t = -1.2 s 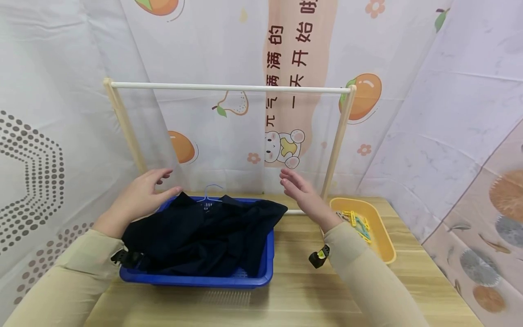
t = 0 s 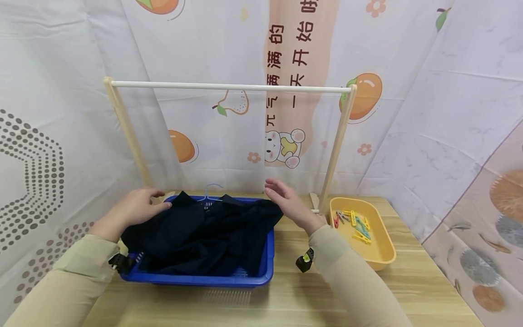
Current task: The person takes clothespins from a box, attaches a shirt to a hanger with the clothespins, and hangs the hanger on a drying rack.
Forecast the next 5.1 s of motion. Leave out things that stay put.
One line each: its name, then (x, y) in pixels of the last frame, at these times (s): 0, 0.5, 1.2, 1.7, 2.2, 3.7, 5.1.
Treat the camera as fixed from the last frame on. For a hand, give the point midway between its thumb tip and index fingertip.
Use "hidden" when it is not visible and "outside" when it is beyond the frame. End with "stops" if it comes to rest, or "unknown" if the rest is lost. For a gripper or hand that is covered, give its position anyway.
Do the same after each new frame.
blue wire hanger: (207, 197) (207, 197) (207, 197) (206, 198) (204, 198) (202, 192) (201, 171)
left hand: (164, 201) (162, 210) (151, 221) (149, 222) (149, 226) (145, 224) (142, 202)

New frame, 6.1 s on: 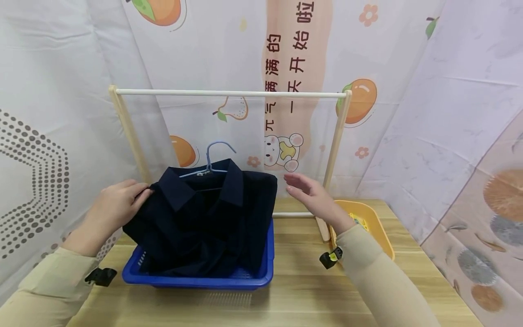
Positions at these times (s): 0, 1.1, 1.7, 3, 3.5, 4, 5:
dark navy collared shirt: (208, 223) (209, 216) (210, 214) (219, 207) stops
blue wire hanger: (208, 167) (212, 156) (215, 149) (222, 138) (224, 143) stops
left hand: (144, 191) (146, 180) (149, 177) (161, 172) (163, 176) stops
right hand: (284, 183) (317, 182) (332, 183) (359, 179) (364, 177) (363, 177) (355, 186)

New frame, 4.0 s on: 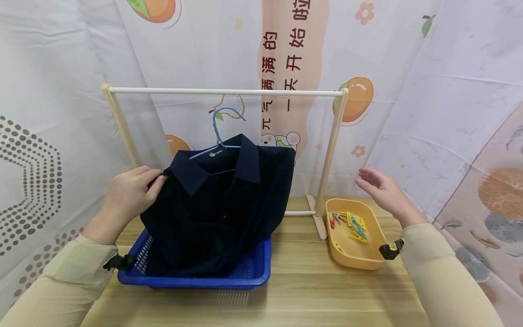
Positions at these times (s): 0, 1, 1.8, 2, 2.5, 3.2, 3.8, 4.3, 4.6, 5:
right hand: (359, 176) (352, 185) (349, 194) (348, 197) (347, 205) (347, 212) (347, 216) (348, 218) (348, 221) (349, 223)

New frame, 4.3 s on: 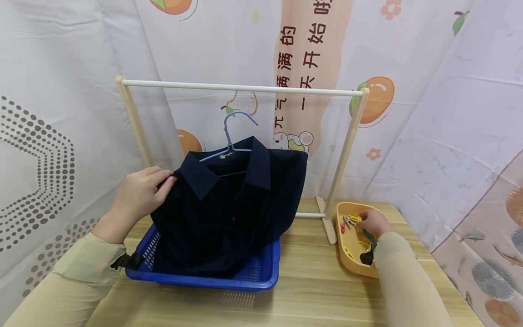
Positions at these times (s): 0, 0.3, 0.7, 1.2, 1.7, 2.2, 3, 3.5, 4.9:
right hand: (360, 223) (360, 225) (361, 229) (365, 233) (366, 239) (367, 240) (364, 239) (368, 241) (368, 239)

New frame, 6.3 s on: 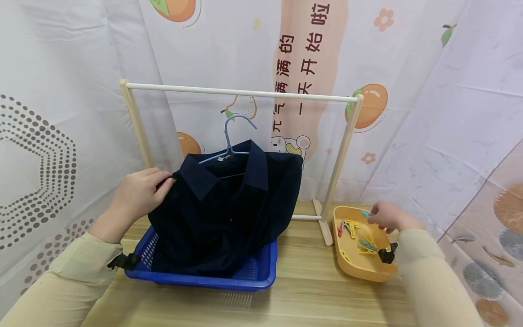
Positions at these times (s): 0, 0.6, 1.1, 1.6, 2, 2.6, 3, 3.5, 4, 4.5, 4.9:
teal clothespin: (367, 213) (366, 207) (362, 199) (358, 191) (350, 184) (338, 177) (328, 172) (311, 169) (295, 170) (282, 168) (274, 166)
right hand: (371, 222) (370, 214) (366, 203) (362, 193) (354, 187) (342, 180) (331, 175) (314, 172) (298, 173) (285, 170) (276, 168)

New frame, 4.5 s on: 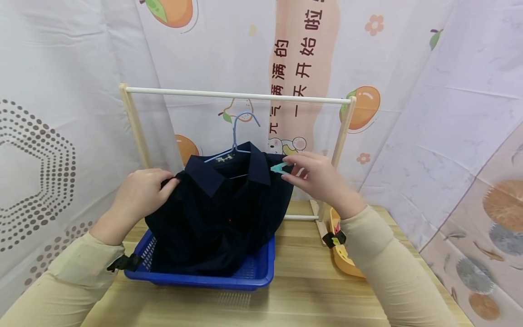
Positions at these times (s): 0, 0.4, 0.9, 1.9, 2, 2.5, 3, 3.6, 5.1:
blue wire hanger: (235, 148) (235, 147) (235, 147) (238, 146) (239, 146) (240, 143) (242, 140) (243, 148) (250, 154)
teal clothespin: (279, 168) (270, 165) (257, 165) (229, 166) (226, 166) (214, 167) (204, 167) (192, 172) (196, 173)
right hand: (282, 170) (273, 167) (258, 166) (230, 169) (227, 169) (214, 169) (202, 168) (189, 174) (198, 177)

